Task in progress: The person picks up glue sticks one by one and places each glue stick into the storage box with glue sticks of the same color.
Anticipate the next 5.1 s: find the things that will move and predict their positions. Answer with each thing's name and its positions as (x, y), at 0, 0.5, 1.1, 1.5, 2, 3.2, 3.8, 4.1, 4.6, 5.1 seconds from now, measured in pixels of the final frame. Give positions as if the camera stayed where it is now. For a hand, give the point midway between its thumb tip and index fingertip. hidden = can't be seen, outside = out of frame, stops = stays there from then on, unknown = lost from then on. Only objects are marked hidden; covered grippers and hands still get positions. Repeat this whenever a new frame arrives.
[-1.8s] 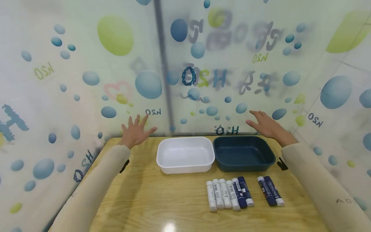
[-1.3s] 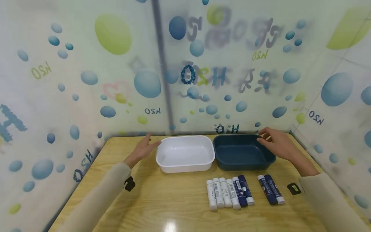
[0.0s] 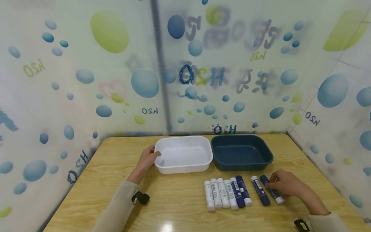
dark blue glue stick: (272, 189) (275, 188) (273, 174) (271, 166) (263, 150) (255, 143) (253, 147) (254, 150) (254, 154) (254, 154)
right hand: (265, 186) (268, 184) (266, 170) (264, 162) (257, 147) (247, 137) (246, 139) (246, 143) (245, 147) (246, 146)

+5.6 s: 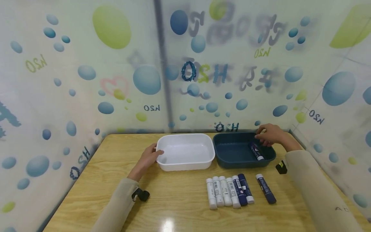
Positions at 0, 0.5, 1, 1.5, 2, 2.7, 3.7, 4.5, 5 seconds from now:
dark blue glue stick: (266, 188) (266, 188) (266, 188) (266, 188) (266, 188) (267, 187) (269, 186) (260, 170) (258, 147)
right hand: (253, 136) (260, 141) (263, 154) (261, 166) (257, 175) (259, 181) (259, 179) (252, 163) (249, 141)

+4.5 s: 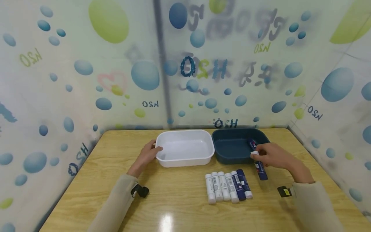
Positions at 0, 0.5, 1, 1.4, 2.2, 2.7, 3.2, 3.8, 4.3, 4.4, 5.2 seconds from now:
dark blue glue stick: (259, 166) (257, 144) (254, 134) (254, 135) (251, 140) (249, 142) (249, 145) stops
right hand: (251, 159) (248, 137) (244, 126) (244, 129) (243, 135) (240, 138) (242, 141) (244, 144) (242, 140) (240, 141) (238, 173)

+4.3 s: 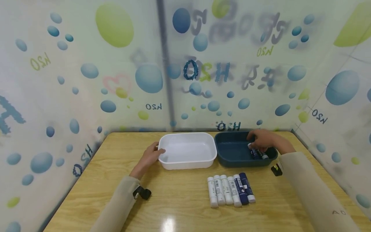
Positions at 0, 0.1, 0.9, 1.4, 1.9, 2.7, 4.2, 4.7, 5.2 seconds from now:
dark blue glue stick: (247, 188) (247, 188) (247, 188) (248, 188) (248, 188) (256, 186) (256, 157) (253, 143) (248, 137)
right hand: (245, 143) (243, 144) (241, 176) (240, 180) (241, 183) (246, 182) (246, 151) (243, 137) (240, 131)

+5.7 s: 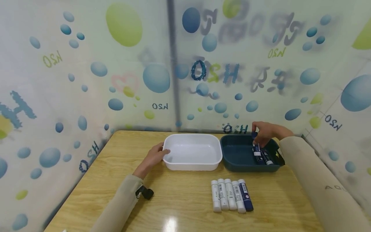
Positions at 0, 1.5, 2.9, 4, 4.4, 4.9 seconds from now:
dark blue glue stick: (256, 144) (256, 155) stops
right hand: (250, 138) (248, 148) (251, 148) (242, 169) (242, 178) (241, 185)

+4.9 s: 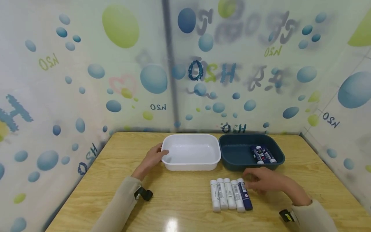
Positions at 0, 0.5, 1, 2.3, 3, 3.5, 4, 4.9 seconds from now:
dark blue glue stick: (245, 194) (245, 194) (245, 194) (255, 192) (257, 187) (255, 180) (254, 167) (252, 141)
right hand: (240, 184) (239, 186) (235, 187) (246, 187) (246, 182) (244, 175) (244, 162) (243, 137)

